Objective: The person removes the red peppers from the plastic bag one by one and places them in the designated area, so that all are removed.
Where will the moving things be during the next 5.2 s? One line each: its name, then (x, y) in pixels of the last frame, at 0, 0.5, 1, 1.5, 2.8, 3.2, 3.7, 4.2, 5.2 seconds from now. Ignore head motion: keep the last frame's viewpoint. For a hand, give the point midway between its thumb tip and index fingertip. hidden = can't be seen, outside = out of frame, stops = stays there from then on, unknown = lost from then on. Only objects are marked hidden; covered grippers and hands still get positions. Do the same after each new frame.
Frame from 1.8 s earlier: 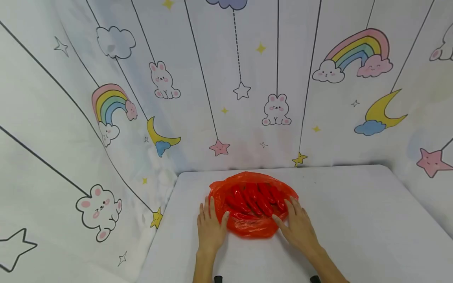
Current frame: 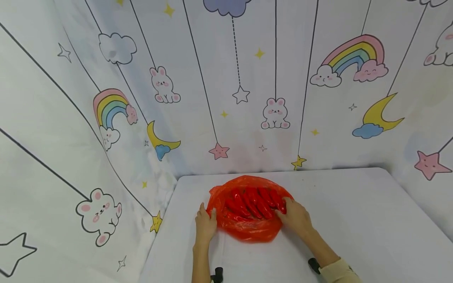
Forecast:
red pepper: (278, 201) (278, 201) (279, 201) (279, 200) (280, 200) (281, 200) (287, 198) (291, 195) (311, 194)
right hand: (282, 207) (284, 210) (287, 207) (288, 206) (290, 207) (290, 207) (296, 207) (301, 204) (321, 204)

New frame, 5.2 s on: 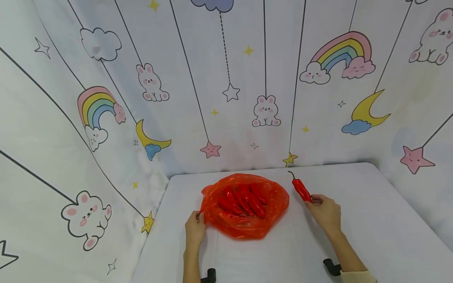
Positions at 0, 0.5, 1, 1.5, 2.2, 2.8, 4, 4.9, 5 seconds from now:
red pepper: (302, 190) (313, 189) (317, 190) (320, 191) (321, 191) (324, 192) (321, 191) (324, 195) (324, 195)
right hand: (312, 200) (323, 198) (328, 200) (330, 201) (332, 201) (335, 201) (326, 192) (292, 195) (289, 196)

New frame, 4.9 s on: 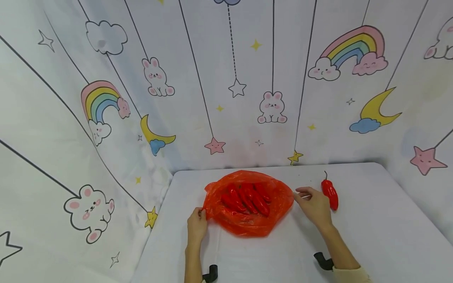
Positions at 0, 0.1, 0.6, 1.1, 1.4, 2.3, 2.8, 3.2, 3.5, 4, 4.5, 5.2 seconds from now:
red pepper: (263, 193) (263, 193) (263, 193) (263, 193) (263, 192) (262, 191) (263, 190) (264, 190) (265, 190) (268, 190) (270, 191) (276, 195)
right hand: (297, 193) (293, 194) (277, 197) (271, 197) (269, 198) (271, 197) (272, 196) (273, 196) (275, 196) (279, 197) (283, 200) (290, 204)

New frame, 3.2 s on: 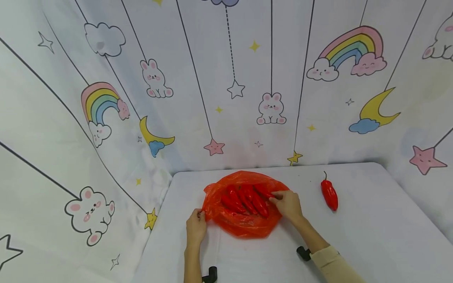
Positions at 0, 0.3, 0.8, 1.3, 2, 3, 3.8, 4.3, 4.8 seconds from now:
red pepper: (263, 191) (265, 191) (268, 191) (270, 192) (275, 196) (284, 202) (292, 202) (294, 211) (299, 210)
right hand: (273, 197) (275, 197) (278, 198) (283, 201) (290, 205) (298, 210) (307, 212) (308, 219) (312, 219)

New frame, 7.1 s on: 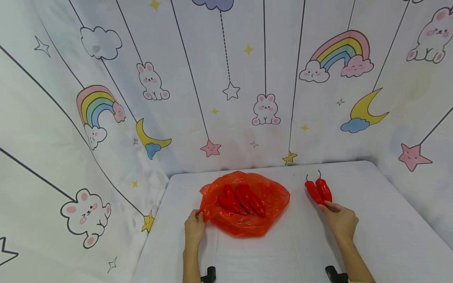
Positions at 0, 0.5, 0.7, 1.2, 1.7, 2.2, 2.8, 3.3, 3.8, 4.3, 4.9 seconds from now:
red pepper: (314, 193) (313, 194) (314, 194) (314, 193) (314, 192) (304, 194) stops
right hand: (327, 204) (326, 205) (324, 206) (323, 209) (325, 208) (326, 206) (317, 201) (298, 199) (285, 201) (274, 205) (268, 209)

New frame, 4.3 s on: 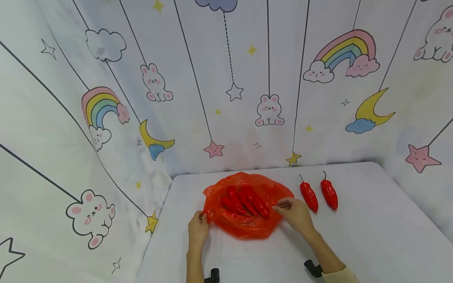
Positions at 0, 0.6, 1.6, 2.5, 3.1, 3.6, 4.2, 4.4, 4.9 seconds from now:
red pepper: (259, 204) (259, 204) (259, 204) (259, 204) (260, 204) (263, 202) (266, 201) stops
right hand: (278, 207) (271, 211) (268, 215) (270, 215) (271, 216) (274, 214) (278, 214) stops

